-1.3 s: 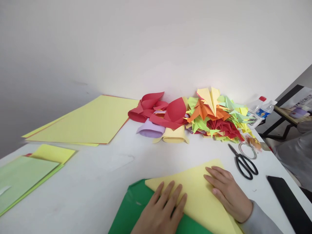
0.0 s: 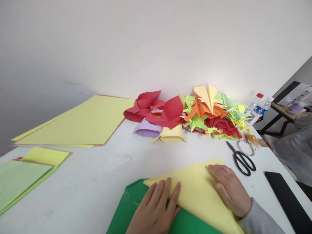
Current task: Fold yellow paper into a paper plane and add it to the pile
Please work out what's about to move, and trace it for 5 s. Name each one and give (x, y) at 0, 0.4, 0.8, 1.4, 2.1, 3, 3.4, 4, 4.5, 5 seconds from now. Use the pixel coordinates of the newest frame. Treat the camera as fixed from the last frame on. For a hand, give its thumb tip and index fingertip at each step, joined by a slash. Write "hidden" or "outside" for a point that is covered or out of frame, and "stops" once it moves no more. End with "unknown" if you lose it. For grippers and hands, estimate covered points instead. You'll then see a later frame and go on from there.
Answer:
folded yellow paper: (200, 193) (201, 193) (202, 193) (206, 190) stops
left hand: (176, 204)/(179, 185) (176, 204)/(181, 185) (163, 203)/(184, 185) (164, 205)/(186, 188) (173, 208)/(176, 184) (171, 207)/(177, 183) (171, 208)/(177, 184) (171, 207)/(177, 182) stops
right hand: (215, 186)/(207, 169) (211, 188)/(204, 173) (210, 185)/(204, 173) (214, 180)/(209, 171) stops

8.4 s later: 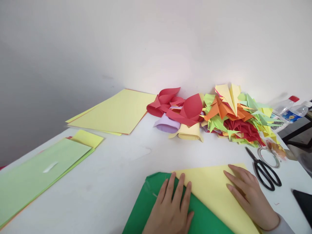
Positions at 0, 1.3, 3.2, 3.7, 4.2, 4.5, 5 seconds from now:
right hand: (229, 186)/(224, 173) (229, 186)/(224, 173) (233, 182)/(224, 174) (234, 181)/(225, 174) (234, 183)/(224, 175) stops

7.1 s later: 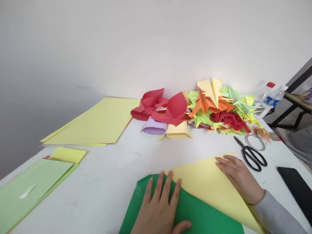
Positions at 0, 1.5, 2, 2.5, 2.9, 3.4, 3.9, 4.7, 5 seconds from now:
left hand: (187, 219)/(180, 181) (189, 213)/(180, 182) (185, 200)/(179, 174) (176, 185)/(173, 164) (179, 190)/(176, 166) (189, 213)/(193, 179) (190, 223)/(197, 185) (192, 233)/(199, 184) outside/(205, 192)

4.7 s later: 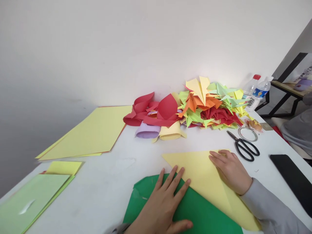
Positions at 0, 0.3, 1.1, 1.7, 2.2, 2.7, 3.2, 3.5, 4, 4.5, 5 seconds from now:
left hand: (190, 227)/(193, 180) (194, 232)/(199, 187) (204, 223)/(204, 195) outside/(221, 204) outside/(228, 211) outside/(240, 225) outside/(242, 223) outside/(237, 223) outside/(232, 221) (225, 233)/(234, 222) (224, 228)/(235, 217)
right hand: (219, 163)/(209, 158) (218, 163)/(209, 158) (218, 163)/(209, 158) (217, 163)/(209, 158) (216, 164)/(208, 158) (217, 164)/(209, 158) (216, 164)/(208, 158) (216, 164)/(209, 158) (216, 164)/(209, 158) (212, 168)/(207, 159) (211, 170)/(207, 159)

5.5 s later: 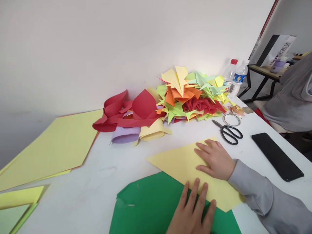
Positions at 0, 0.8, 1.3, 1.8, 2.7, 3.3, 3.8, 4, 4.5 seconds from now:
left hand: (211, 210)/(213, 202) (186, 195)/(185, 181) (167, 176)/(160, 167) (162, 172)/(152, 164) (164, 175)/(154, 165) (166, 171)/(155, 162) (166, 171)/(152, 162) (164, 170)/(151, 160) (160, 166)/(147, 159)

